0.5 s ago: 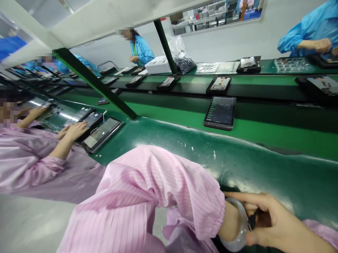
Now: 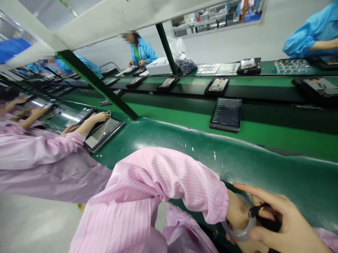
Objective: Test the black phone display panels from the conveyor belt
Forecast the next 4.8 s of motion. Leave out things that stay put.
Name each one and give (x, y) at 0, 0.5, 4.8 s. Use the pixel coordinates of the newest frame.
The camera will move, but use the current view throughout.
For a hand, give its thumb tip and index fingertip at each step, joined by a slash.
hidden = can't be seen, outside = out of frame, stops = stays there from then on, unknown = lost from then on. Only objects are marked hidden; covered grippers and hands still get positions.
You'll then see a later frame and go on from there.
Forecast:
black cable with plug: (256, 210) (246, 191) hidden
right hand: (248, 225)/(234, 187) (244, 210)/(232, 188) unknown

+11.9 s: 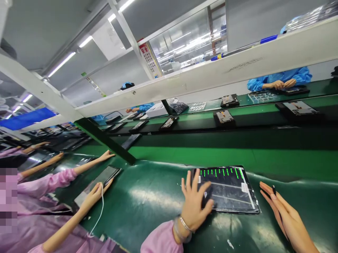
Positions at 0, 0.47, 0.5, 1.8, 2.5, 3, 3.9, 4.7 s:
black display panel: (224, 190) (223, 189) (223, 189) (224, 189) (232, 217) (235, 216) (239, 211) (239, 210)
black cable with plug: (274, 190) (273, 191) (272, 191) (272, 192) (265, 199) (271, 196) stops
left hand: (211, 199)/(211, 184) (230, 208)/(225, 196) (226, 204)/(221, 196) (207, 179)/(204, 161) (197, 232)/(200, 213) (218, 244)/(215, 212) (222, 236)/(225, 219) (226, 240)/(229, 223)
right hand: (272, 194)/(263, 186) (271, 194)/(261, 187) (271, 194)/(261, 188) (271, 197)/(262, 198) (267, 204)/(265, 219) (272, 201)/(265, 211) stops

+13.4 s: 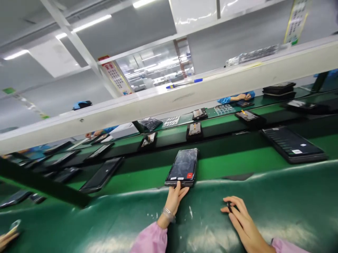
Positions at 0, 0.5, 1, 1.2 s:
black display panel: (183, 167) (200, 159) stops
black cable with plug: (229, 207) (227, 210) (223, 217) (222, 217)
left hand: (182, 180)/(181, 181) (188, 180)/(187, 186) (189, 185)/(189, 189) (190, 185)/(189, 189)
right hand: (232, 213)/(222, 213) (231, 217)/(222, 221) (222, 218)/(227, 226) (224, 220)/(227, 226)

